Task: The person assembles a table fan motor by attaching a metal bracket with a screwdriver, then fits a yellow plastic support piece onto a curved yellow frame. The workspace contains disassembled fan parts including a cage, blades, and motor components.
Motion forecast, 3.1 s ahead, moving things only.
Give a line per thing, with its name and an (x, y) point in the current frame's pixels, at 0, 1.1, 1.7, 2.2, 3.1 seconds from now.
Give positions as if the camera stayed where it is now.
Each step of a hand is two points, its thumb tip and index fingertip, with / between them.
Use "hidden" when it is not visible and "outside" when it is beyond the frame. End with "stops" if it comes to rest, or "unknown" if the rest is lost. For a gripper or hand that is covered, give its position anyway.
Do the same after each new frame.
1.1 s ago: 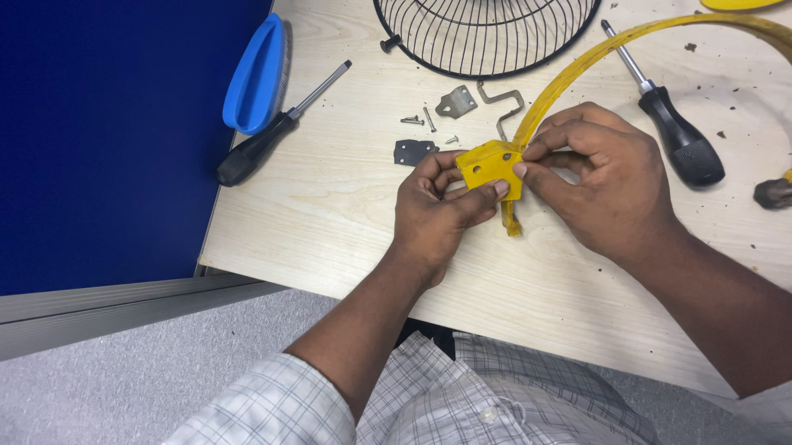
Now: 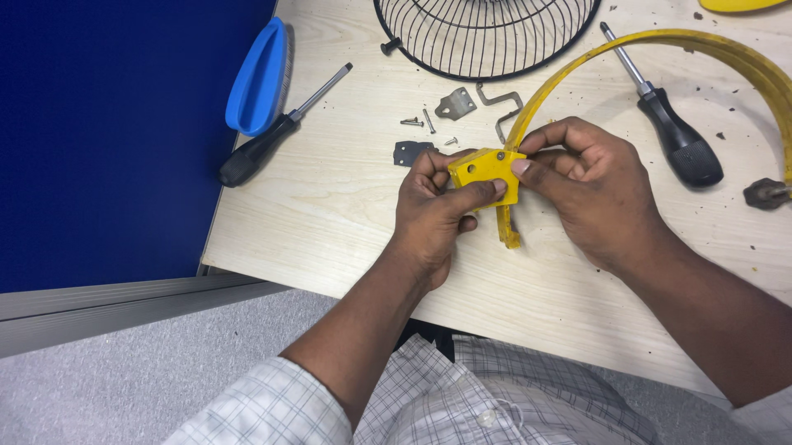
curved yellow frame with support piece: (490, 171) (506, 155) (424, 73) (417, 79) (491, 101)
left hand: (501, 185)/(474, 162) (484, 187)/(491, 181) (441, 99)/(401, 101) (424, 107)/(418, 108) (495, 143)/(465, 113)
right hand: (524, 165)/(521, 149) (530, 179)/(507, 167) (491, 220)/(489, 195) (516, 139)/(509, 129) (519, 93)/(498, 96)

